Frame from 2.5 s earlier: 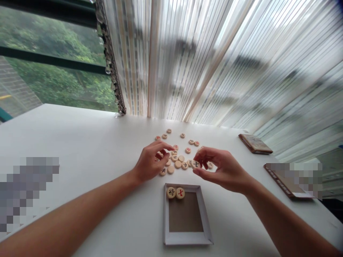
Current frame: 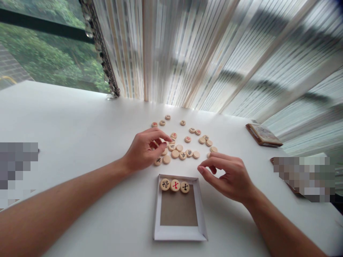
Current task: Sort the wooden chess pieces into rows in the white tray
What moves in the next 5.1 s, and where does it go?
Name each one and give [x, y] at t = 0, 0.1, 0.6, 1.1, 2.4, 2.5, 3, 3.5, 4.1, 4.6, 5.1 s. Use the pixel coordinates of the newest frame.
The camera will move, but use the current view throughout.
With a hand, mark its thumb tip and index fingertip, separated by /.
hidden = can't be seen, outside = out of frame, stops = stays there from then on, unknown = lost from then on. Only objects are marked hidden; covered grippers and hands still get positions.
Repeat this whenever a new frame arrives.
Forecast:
wooden chess piece with black character: [168, 117] [168, 117] [168, 117] [168, 117] [168, 117] [168, 117] [168, 117] [168, 117] [169, 117] [187, 128] [193, 151]
left hand: [165, 143]/[171, 144] [165, 143]/[171, 144] [165, 143]/[171, 144] [164, 143]/[171, 145] [163, 140]/[169, 140] [160, 137]/[166, 137] [147, 126]/[154, 125] [146, 125]/[153, 126] [148, 127]/[155, 127] [150, 129]/[157, 130] [161, 133]/[165, 132]
right hand: [200, 167]/[203, 174] [200, 166]/[203, 173] [200, 164]/[205, 173] [199, 164]/[204, 174] [201, 159]/[207, 170] [202, 158]/[207, 168] [202, 145]/[200, 148] [186, 113]/[183, 114] [170, 121]/[166, 120] [184, 131]/[183, 128] [189, 150]/[188, 144]

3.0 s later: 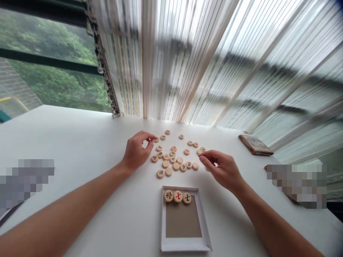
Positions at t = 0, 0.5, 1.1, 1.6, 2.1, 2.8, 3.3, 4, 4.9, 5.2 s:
wooden chess piece with black character: [168, 132] [168, 132] [169, 132] [187, 142] [192, 163] [184, 165] [183, 166] [183, 163] [184, 169] [183, 167]
left hand: [151, 141]/[157, 140] [150, 141]/[155, 141] [151, 142]/[157, 142] [153, 144]/[159, 145] [163, 147]/[167, 146] [183, 168]/[183, 165] [184, 168]/[183, 166] [185, 169]/[186, 160] [183, 175]/[188, 168] [182, 173]/[187, 165]
right hand: [200, 157]/[199, 160] [184, 128]/[182, 129] [170, 135]/[166, 134] [183, 144]/[182, 142] [189, 162]/[187, 156] [183, 167]/[184, 163] [182, 171]/[184, 166] [185, 164]/[182, 159] [179, 174]/[185, 171] [182, 169]/[183, 168]

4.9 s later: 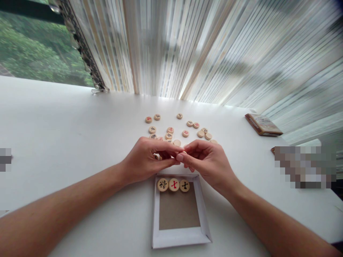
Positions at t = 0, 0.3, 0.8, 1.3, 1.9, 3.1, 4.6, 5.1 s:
wooden chess piece with black character: [181, 154] [180, 153] [183, 154] [182, 154] [179, 150] [181, 156] [187, 163] [192, 183]
left hand: [179, 161]/[186, 153] [179, 159]/[185, 150] [180, 160]/[186, 151] [180, 162]/[185, 154] [178, 155]/[182, 144] [181, 164]/[186, 155] [171, 147]/[178, 144] [170, 147]/[177, 145]
right hand: [174, 161]/[182, 156] [179, 155]/[180, 153] [174, 166]/[182, 155] [174, 162]/[180, 159] [179, 157]/[178, 147] [173, 161]/[175, 163] [184, 172]/[183, 164] [192, 189]/[193, 185]

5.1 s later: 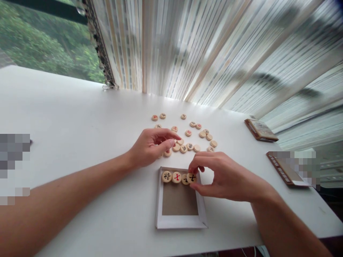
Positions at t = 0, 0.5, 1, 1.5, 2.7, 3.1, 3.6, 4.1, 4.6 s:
left hand: [175, 143]/[181, 141] [175, 144]/[182, 142] [175, 144]/[182, 142] [175, 144]/[182, 142] [155, 120]/[157, 124] [151, 118]/[155, 118] [154, 120]/[157, 120] stops
right hand: [193, 182]/[194, 178] [190, 183]/[189, 180] [190, 183]/[189, 179] [190, 183]/[190, 180] [209, 127]/[205, 127] [209, 128]/[205, 128] [206, 129]/[202, 131] [204, 131]/[200, 131] [217, 124]/[212, 122]

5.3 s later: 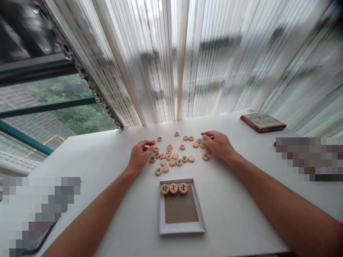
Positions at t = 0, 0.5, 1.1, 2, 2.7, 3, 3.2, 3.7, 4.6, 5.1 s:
wooden chess piece with red character: [191, 138] [191, 138] [191, 138] [191, 127] [168, 134] [167, 137] [167, 137] [166, 137] [165, 134] [167, 137]
left hand: [154, 147]/[155, 145] [153, 147]/[154, 146] [154, 145]/[155, 144] [147, 131]/[148, 131] [172, 142]/[170, 140] [172, 139]/[170, 141] [171, 138]/[170, 138] [171, 138]/[170, 138] [171, 140]/[170, 133] [174, 141]/[174, 135]
right hand: [204, 136]/[200, 136] [204, 137]/[200, 137] [202, 134]/[199, 134] [189, 132]/[189, 130] [169, 135]/[170, 133] [167, 139]/[169, 136] [168, 140]/[168, 136] [166, 141]/[169, 136] [166, 135]/[166, 133] [164, 144]/[168, 140]

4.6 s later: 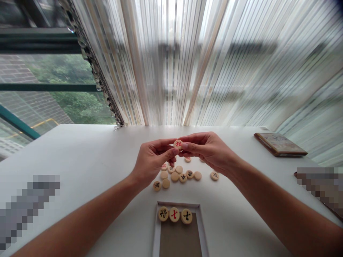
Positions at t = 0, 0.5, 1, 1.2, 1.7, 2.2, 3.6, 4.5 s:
right hand: [179, 146]/[176, 142] [174, 157]/[177, 151] [177, 150]/[176, 152] [176, 155]/[177, 151] [177, 154]/[177, 153] [175, 158]/[176, 146] [176, 159]/[174, 148] [176, 155]/[181, 152]

